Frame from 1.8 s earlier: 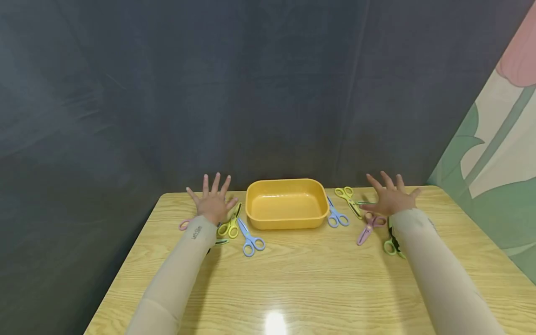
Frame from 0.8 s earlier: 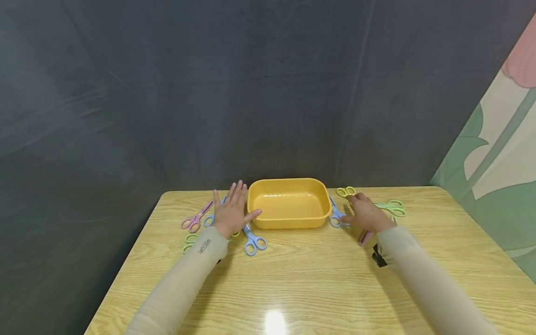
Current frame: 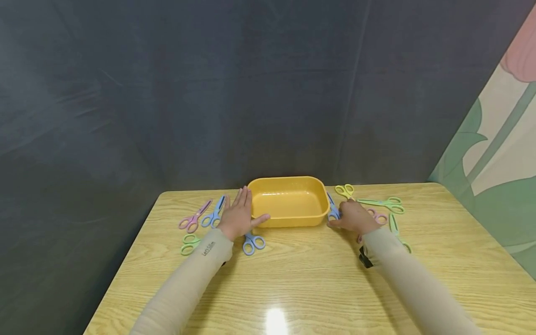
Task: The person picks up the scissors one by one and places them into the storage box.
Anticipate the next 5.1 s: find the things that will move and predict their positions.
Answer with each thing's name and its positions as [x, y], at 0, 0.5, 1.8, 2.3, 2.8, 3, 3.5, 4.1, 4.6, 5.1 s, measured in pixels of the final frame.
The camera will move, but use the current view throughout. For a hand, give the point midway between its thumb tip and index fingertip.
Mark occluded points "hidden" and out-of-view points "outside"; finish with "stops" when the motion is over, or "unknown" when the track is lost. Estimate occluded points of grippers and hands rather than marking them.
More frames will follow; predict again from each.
blue scissors: [333, 209] [333, 208] [338, 198] [336, 190] [332, 186] [327, 185] [313, 187] [299, 190] [290, 193] [289, 196]
right hand: [340, 222] [340, 220] [346, 213] [345, 205] [341, 200] [337, 200] [322, 202] [308, 204] [298, 207] [296, 209]

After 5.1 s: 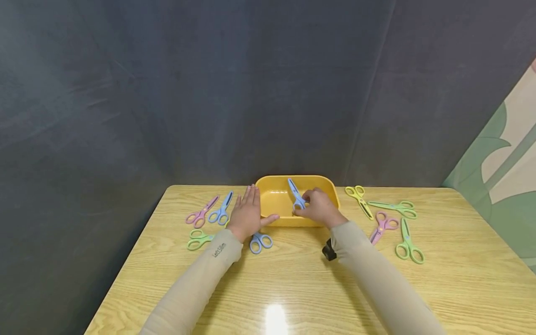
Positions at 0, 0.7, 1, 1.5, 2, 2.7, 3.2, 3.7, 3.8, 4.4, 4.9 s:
right hand: [304, 210] [303, 211] [303, 212] [303, 212] [304, 213] [303, 212] [306, 207] [310, 201] [311, 201] [331, 189] [356, 188]

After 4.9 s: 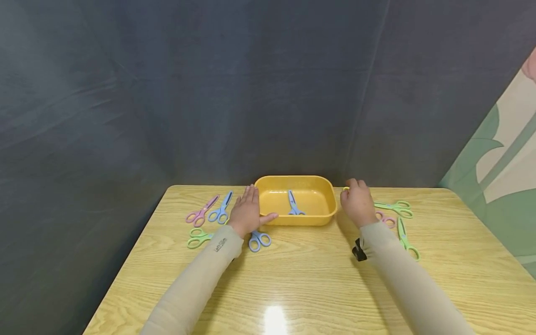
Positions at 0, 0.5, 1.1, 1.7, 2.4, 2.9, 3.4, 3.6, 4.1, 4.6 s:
right hand: [353, 187] [362, 200] [365, 207] [368, 207] [366, 208] [367, 209] [368, 204] [366, 204] [366, 205] [363, 201]

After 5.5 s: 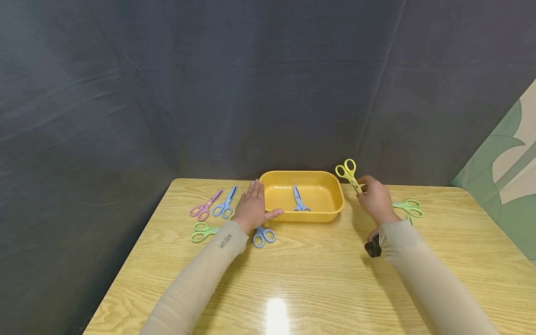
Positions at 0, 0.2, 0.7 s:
yellow scissors: [352, 179] [346, 176] [331, 174]
right hand: [365, 188] [361, 185] [346, 184]

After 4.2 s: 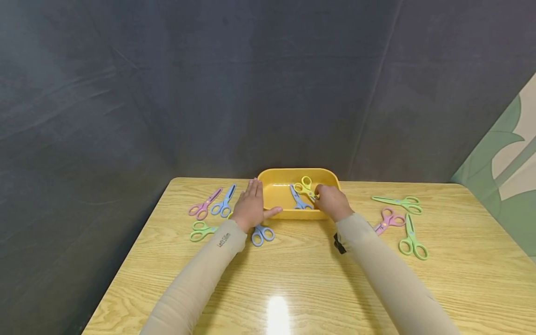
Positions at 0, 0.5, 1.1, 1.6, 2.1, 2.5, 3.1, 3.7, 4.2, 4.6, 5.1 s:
right hand: [323, 198] [322, 201] [322, 202] [322, 201] [322, 199] [322, 191] [326, 186] [335, 189] [353, 189] [365, 197] [379, 203]

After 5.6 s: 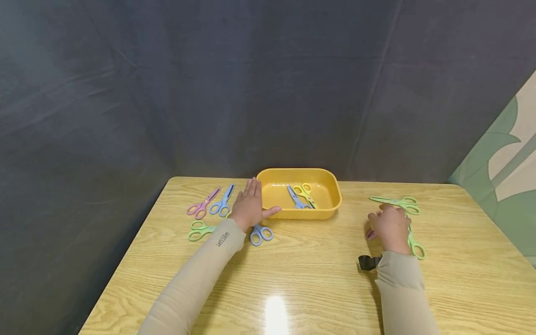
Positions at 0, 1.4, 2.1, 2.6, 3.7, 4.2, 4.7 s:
pink and purple scissors: [372, 234] [374, 238] [367, 231] [371, 232] [358, 226] [347, 223] [345, 210]
right hand: [384, 211] [380, 218] [375, 223] [375, 222] [370, 215] [368, 213] [362, 201]

